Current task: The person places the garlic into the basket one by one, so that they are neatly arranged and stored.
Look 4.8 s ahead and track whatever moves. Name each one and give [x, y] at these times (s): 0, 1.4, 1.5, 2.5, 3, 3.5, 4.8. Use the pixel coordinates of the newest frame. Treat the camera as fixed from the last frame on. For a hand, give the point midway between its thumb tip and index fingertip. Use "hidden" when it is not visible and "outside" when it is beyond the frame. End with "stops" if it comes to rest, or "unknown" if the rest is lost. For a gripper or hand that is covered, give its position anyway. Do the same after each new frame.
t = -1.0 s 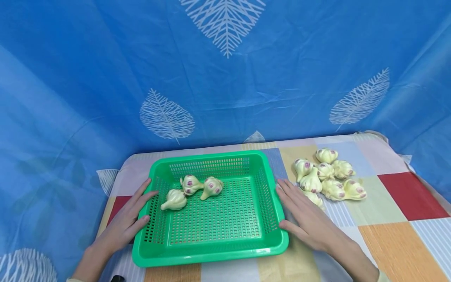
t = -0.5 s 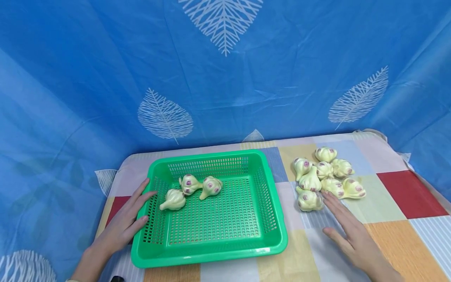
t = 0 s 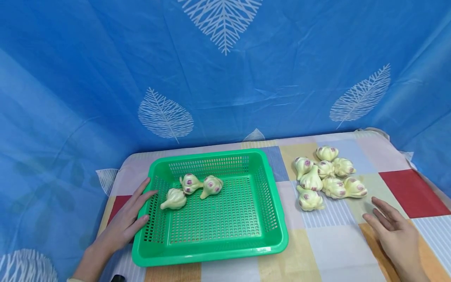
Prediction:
white garlic bulb with purple marks: [355, 188] [355, 187] [355, 187] [346, 171] [303, 167] [262, 172] [230, 188]
right hand: [373, 207] [355, 184] [355, 185] [348, 169] [302, 166] [260, 173] [227, 189]

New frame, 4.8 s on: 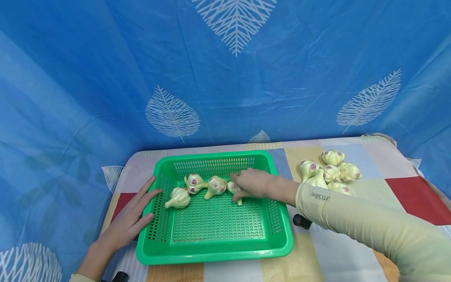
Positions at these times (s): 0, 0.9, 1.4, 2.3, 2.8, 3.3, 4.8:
right hand: [232, 190] [240, 178] [259, 185] [327, 202] [364, 211] [367, 213] [344, 191]

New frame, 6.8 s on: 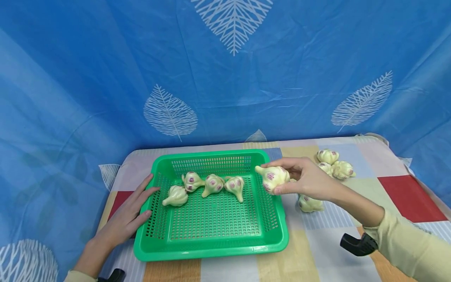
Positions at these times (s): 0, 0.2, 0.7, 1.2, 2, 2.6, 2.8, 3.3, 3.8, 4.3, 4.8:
white garlic bulb with purple marks: [274, 178] [256, 181] [220, 188] [194, 211] [177, 211] [172, 208] [176, 207] stops
right hand: [270, 179] [251, 184] [215, 193] [188, 216] [174, 216] [168, 217] [169, 215] [178, 201] [219, 187] [256, 190] [286, 195]

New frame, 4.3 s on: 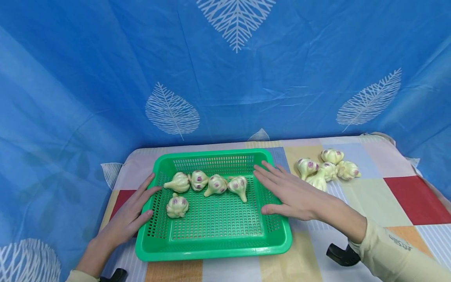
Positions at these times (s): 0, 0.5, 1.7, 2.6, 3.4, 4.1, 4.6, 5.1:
white garlic bulb with purple marks: [347, 170] [347, 170] [347, 170] [347, 167] [349, 167] [370, 161] [347, 155] [305, 162]
right hand: [258, 191] [290, 195] [362, 203] [358, 168] [349, 166] [372, 161] [349, 155] [303, 163]

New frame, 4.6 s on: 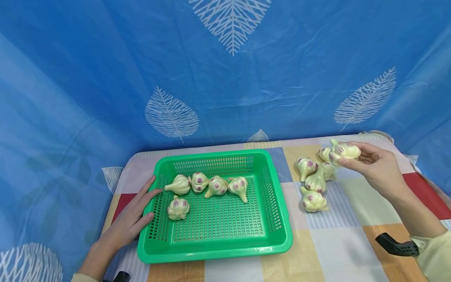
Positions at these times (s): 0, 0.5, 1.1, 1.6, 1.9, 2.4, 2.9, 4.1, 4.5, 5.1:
white garlic bulb with purple marks: [345, 153] [303, 161] [249, 185] [222, 196] [207, 196] [199, 205] [195, 205] [200, 200] stops
right hand: [347, 153] [301, 162] [244, 189] [217, 204] [204, 203] [197, 210] [197, 213] [208, 194] [242, 184] [295, 186]

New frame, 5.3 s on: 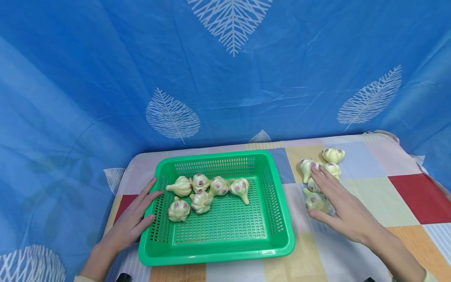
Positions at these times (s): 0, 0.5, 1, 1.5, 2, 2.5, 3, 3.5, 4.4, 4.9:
white garlic bulb with purple marks: [316, 202] [316, 202] [316, 202] [318, 204] [317, 203] [321, 205] [321, 194] [300, 188] [241, 202] [225, 205]
right hand: [312, 192] [340, 210] [340, 213] [320, 204] [315, 202] [322, 203] [323, 193] [301, 187] [240, 210] [227, 212]

